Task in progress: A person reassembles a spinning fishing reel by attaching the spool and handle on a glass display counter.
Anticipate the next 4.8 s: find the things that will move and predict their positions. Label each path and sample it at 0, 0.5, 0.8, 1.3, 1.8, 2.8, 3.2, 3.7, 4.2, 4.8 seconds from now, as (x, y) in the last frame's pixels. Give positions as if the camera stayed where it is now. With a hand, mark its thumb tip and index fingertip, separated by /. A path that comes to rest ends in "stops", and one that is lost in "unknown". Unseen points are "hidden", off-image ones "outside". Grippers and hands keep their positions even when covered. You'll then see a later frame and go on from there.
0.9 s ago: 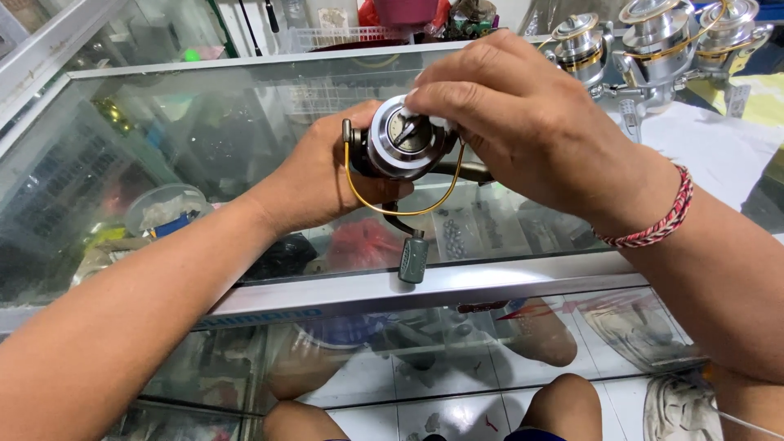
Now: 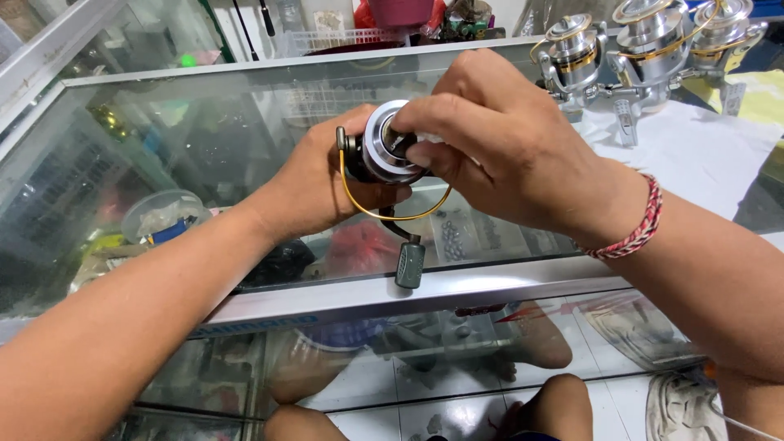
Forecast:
silver and black spinning reel with gold bail: (396, 152) (398, 152) (401, 150) (393, 148) (401, 145) (409, 140) stops
crumpled white tissue: hidden hidden (416, 123) (443, 103) (474, 80) (449, 95) (440, 100) (477, 132) (475, 145) (467, 99)
left hand: (413, 194)/(409, 135) (412, 192)/(410, 136) (414, 194)/(414, 132) (411, 190)/(410, 134) (416, 187)/(414, 124) (417, 179)/(422, 118) (420, 181)/(419, 129) (419, 179)/(423, 120) stops
right hand: (413, 145)/(405, 123) (434, 133)/(397, 135) (423, 112)/(451, 107) (412, 125)/(437, 115) (464, 96)/(456, 69) (461, 91)/(420, 94) (435, 114)/(429, 143) (433, 138)/(416, 126) (431, 142)/(411, 130) (431, 127)/(400, 113)

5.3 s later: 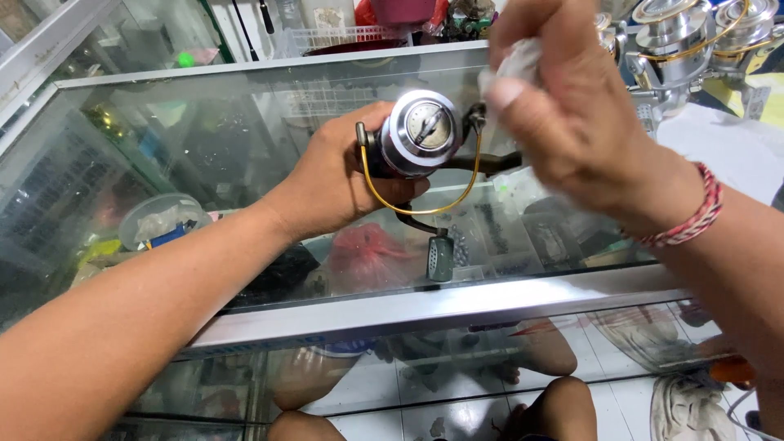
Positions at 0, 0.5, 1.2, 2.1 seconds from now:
silver and black spinning reel with gold bail: (419, 145) (374, 108) (422, 148) (415, 141)
crumpled white tissue: (514, 66) (457, 117) (507, 63) (443, 77)
left hand: (430, 186)/(430, 124) (405, 137)/(402, 113) (431, 192)/(435, 132) (431, 194)/(427, 149)
right hand: (495, 90)/(494, 53) (452, 118)/(435, 97) (472, 72)/(476, 73) (465, 75)/(448, 68)

